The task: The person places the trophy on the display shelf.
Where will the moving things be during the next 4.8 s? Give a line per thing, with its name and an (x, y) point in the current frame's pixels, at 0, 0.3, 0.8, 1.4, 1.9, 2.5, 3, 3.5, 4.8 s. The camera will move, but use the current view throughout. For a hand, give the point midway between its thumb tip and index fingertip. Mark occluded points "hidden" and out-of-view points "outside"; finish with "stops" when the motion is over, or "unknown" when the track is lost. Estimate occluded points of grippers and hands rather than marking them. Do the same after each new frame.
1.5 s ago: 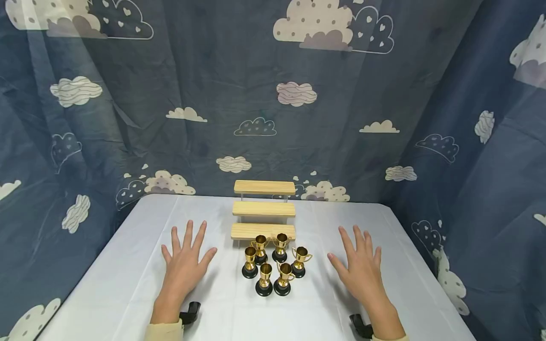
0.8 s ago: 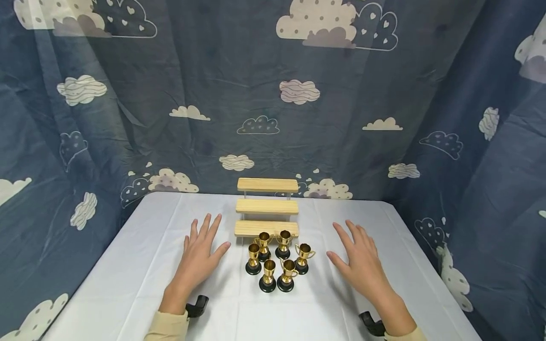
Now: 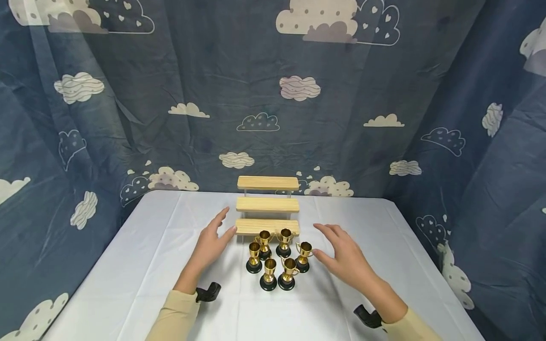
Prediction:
small gold trophy with black base: (304, 258) (304, 258) (304, 258) (304, 258) (303, 257) (303, 255) (306, 250) (308, 245) (303, 224)
right hand: (320, 236) (315, 239) (311, 242) (309, 244) (308, 246) (309, 243) (312, 239) (313, 234) (308, 213)

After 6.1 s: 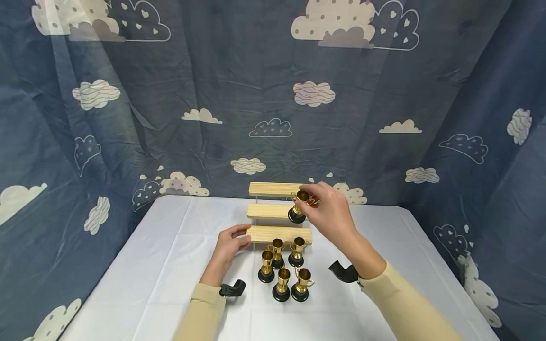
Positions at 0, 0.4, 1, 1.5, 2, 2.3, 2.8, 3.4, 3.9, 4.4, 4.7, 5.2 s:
small gold trophy with black base: (299, 207) (295, 200) (284, 191) (275, 184) (268, 177) (265, 175) (262, 174) stops
right hand: (304, 196) (300, 190) (289, 182) (278, 175) (271, 168) (268, 165) (265, 163) (264, 165) (264, 164) (266, 163) (267, 160) (271, 157)

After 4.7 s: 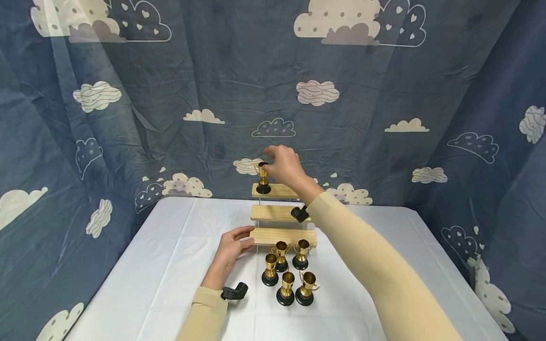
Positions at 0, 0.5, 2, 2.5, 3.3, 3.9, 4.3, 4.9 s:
right hand: (270, 161) (274, 158) (293, 201) (301, 223) (310, 242) (309, 247) stops

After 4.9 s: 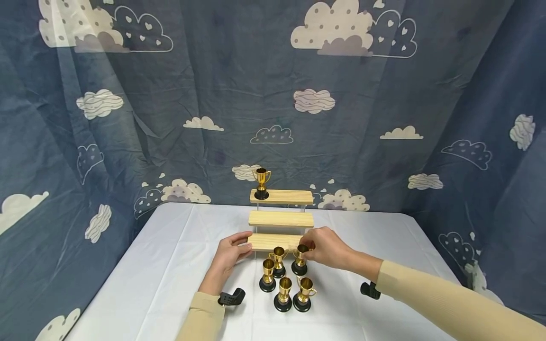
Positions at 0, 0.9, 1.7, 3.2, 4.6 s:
small gold trophy with black base: (301, 260) (304, 253) (303, 238) (298, 218) (291, 201)
right hand: (308, 252) (311, 244) (311, 229) (307, 211) (299, 192)

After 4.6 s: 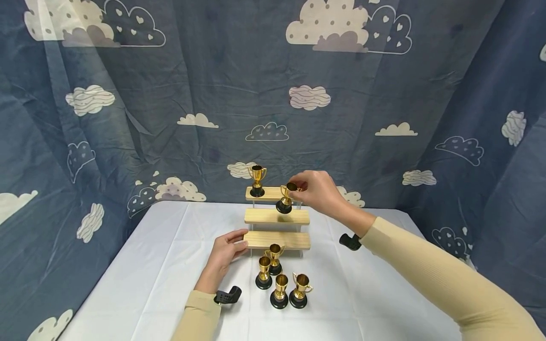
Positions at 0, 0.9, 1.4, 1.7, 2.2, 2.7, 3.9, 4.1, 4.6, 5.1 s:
small gold trophy with black base: (288, 198) (283, 184) (279, 182) stops
right hand: (296, 189) (290, 174) (286, 172) (284, 171) (282, 171) (282, 171) (286, 170) (289, 170) (296, 173) (306, 182)

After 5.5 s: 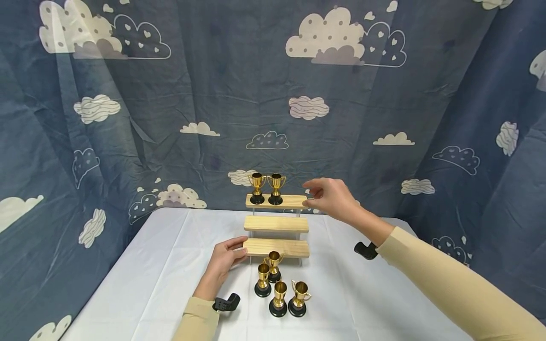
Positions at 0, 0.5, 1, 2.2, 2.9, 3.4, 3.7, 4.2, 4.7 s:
right hand: (310, 196) (313, 210) (313, 232) (311, 275) (304, 285) (303, 288) (305, 287) (306, 286) (309, 282)

